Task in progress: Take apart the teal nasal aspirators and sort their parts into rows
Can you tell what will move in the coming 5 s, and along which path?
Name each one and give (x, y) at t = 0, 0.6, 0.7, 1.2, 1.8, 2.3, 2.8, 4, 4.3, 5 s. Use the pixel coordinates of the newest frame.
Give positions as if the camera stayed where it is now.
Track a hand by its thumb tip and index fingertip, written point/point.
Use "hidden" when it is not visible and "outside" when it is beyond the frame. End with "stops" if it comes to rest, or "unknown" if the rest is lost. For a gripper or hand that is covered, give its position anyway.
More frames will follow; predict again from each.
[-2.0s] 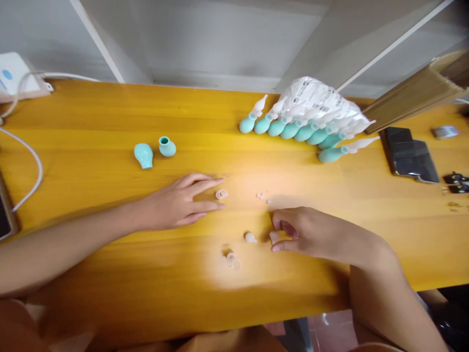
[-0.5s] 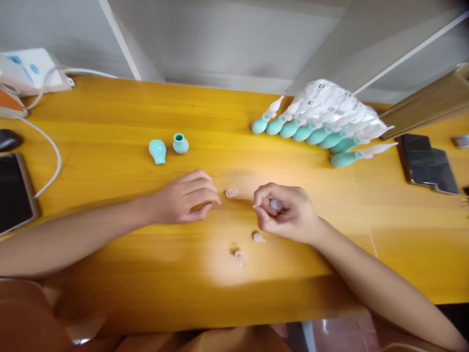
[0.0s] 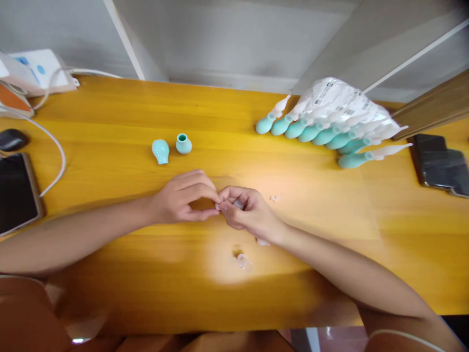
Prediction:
translucent silicone nozzle tip: (238, 204) (230, 226) (226, 219) (216, 215) (217, 211) (221, 207) (219, 212) (217, 212) (216, 212) (217, 196)
tiny translucent valve: (218, 206) (211, 207) (211, 207) (207, 204) (211, 209) (216, 207) hidden hidden hidden hidden
left hand: (222, 213)/(222, 204) (215, 210)/(211, 208) (215, 209)/(213, 208) (212, 205)/(211, 206) (216, 211)/(214, 208) (221, 217)/(213, 209) (217, 223)/(212, 209) (218, 219)/(211, 213) (218, 214)/(214, 209) (221, 201)/(216, 197)
right hand: (215, 209)/(218, 208) (230, 240)/(213, 238) (229, 232)/(215, 234) (215, 223)/(207, 207) (222, 218)/(218, 203) (225, 212)/(219, 200) (222, 217)/(221, 205) (219, 216)/(218, 209) (218, 215)/(219, 208) (239, 210)/(236, 203)

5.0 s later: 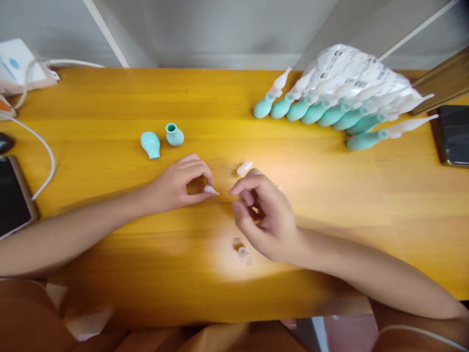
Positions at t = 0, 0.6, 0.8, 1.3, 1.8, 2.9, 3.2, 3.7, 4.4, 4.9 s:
translucent silicone nozzle tip: (210, 190) (212, 183) (215, 181) stops
clear plastic connector tube: (245, 168) (248, 167) (236, 179) (212, 211) (211, 196) (212, 200) (213, 199) (215, 203) (213, 197) (212, 190)
tiny translucent valve: (272, 188) (272, 188) (272, 188) (272, 188) (272, 188) (233, 205) (223, 198) (221, 199) (219, 196) hidden
left hand: (216, 195)/(210, 191) (214, 190)/(213, 182) (214, 196)/(220, 182) (211, 213)/(217, 212) (213, 196)/(219, 194) (213, 207)/(218, 201) (214, 208)/(219, 202) (214, 210)/(225, 207) (214, 206)/(224, 193) (213, 200)/(217, 185)
right hand: (233, 204)/(228, 197) (251, 177)/(243, 170) (238, 191)/(230, 187) (249, 201)/(247, 195) (282, 184)/(282, 189) (240, 206)/(235, 209) (228, 203)/(225, 201) (227, 205)/(224, 202) (224, 206)/(220, 197) (227, 201)/(214, 193)

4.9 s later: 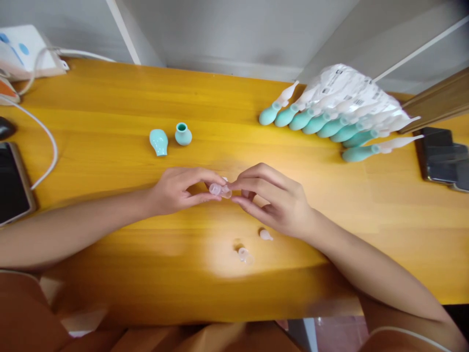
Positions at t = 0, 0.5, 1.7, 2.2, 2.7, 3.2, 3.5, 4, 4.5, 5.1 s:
translucent silicone nozzle tip: (225, 179) hidden (224, 186) (232, 181) (229, 181) (227, 184) (230, 179) (228, 184) (228, 189) (226, 198)
clear plastic connector tube: (219, 190) (218, 186) (215, 177) (216, 180) (215, 178) (214, 181) (215, 177) (215, 180) (217, 184) (216, 193)
left hand: (221, 199)/(225, 185) (220, 197)/(227, 178) (218, 184)/(211, 174) (219, 188)/(212, 179) (221, 186)/(211, 177) (221, 189)/(211, 180) (222, 185)/(209, 176) (220, 190)/(206, 181) (221, 194)/(203, 185) (220, 201)/(201, 195)
right hand: (235, 201)/(224, 192) (249, 187)/(241, 178) (230, 191)/(228, 192) (231, 186)/(231, 180) (229, 187)/(226, 181) (229, 189)/(224, 185) (231, 186)/(233, 176) (229, 191)/(236, 190) (229, 196)/(236, 196) (229, 205)/(237, 205)

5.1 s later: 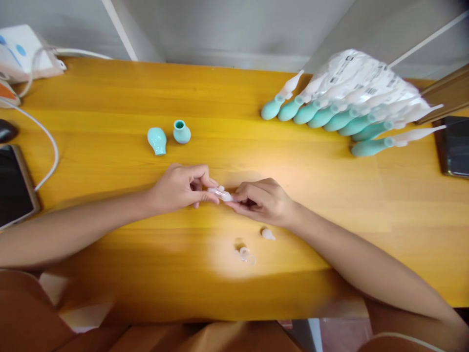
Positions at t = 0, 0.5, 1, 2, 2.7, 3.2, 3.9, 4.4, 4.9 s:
teal aspirator bulb: (182, 132) (182, 132) (182, 132) (182, 132) (182, 132) (206, 153) (244, 198) (250, 198) (247, 193)
translucent silicone nozzle tip: (226, 197) (228, 193) (219, 184) hidden hidden (210, 167) (226, 198) (216, 192) (207, 187)
clear plastic connector tube: (216, 192) (217, 186) (212, 180) (203, 148) (198, 143) (206, 153) (218, 191) (225, 188) (223, 188)
left hand: (220, 200)/(200, 194) (221, 194)/(218, 184) (216, 186)/(215, 181) (207, 155)/(204, 145) (196, 151)/(197, 145) (213, 159)/(209, 155) (227, 206)/(230, 192) (226, 198)/(219, 186) (225, 195)/(223, 187)
right hand: (229, 203)/(238, 204) (230, 199)/(239, 201) (333, 148)/(310, 165) (291, 163)/(283, 171) (288, 166)/(281, 174) (289, 168)/(282, 175) (248, 206)/(242, 189) (255, 207)/(253, 189) (249, 205)/(252, 185)

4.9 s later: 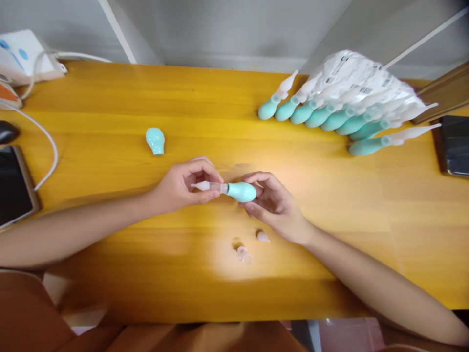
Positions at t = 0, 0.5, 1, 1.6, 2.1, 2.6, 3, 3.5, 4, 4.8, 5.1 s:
teal aspirator bulb: (243, 192) (242, 191) (242, 192) (241, 194) (240, 195) (240, 198) (239, 206) (237, 199) (231, 202) (296, 165) (343, 136)
translucent silicone nozzle tip: (203, 186) (203, 183) (205, 184) (203, 187) (203, 188) (203, 193) (205, 201) (208, 182) (215, 185) (358, 149) (380, 111)
clear plastic connector tube: (218, 187) (219, 185) (220, 186) (219, 190) (218, 190) (219, 194) (219, 202) (221, 188) (223, 192) (326, 157) (362, 123)
left hand: (221, 194)/(218, 186) (225, 191)/(216, 185) (224, 193)/(215, 187) (223, 196)/(210, 194) (221, 197)/(213, 194) (221, 202)/(216, 199) (221, 209)/(220, 206) (219, 196)/(213, 182) (217, 196)/(219, 181) (219, 197)/(221, 191) (218, 198)/(221, 195)
right hand: (245, 204)/(248, 184) (244, 204)/(249, 187) (244, 204)/(248, 190) (244, 204)/(246, 187) (243, 207)/(243, 188) (247, 204)/(239, 192) (250, 205)/(239, 186) (234, 213)/(239, 194) (234, 213)/(230, 195) (284, 176)/(291, 159) (332, 143)/(362, 119)

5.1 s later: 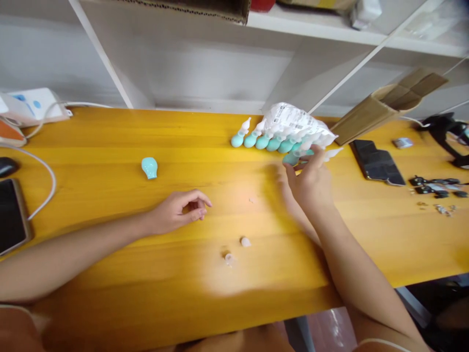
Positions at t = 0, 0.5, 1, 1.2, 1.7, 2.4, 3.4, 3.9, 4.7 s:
translucent silicone nozzle tip: (308, 143) (306, 144) (309, 143) (309, 144) (312, 146) (315, 150) stops
translucent silicone nozzle tip: (245, 242) (245, 242) (245, 242) (245, 242) (245, 242) (245, 242) (245, 242) (273, 196) hidden
tiny translucent valve: (251, 200) (251, 200) (251, 200) (251, 200) (251, 200) (251, 200) (251, 200) (251, 200) (238, 200)
left hand: (206, 211)/(208, 209) (205, 212)/(210, 210) (205, 215)/(211, 214) (206, 216)/(211, 215) (204, 215)/(209, 216) (204, 214)/(209, 216) (203, 216)/(207, 223) stops
right hand: (286, 164)/(301, 147) (289, 164)/(289, 152) (296, 165)/(292, 156) (290, 163)/(295, 152) (287, 166)/(294, 153) (301, 160)/(322, 136) (259, 253)/(249, 236) (267, 202)/(274, 207) (240, 200)/(241, 201)

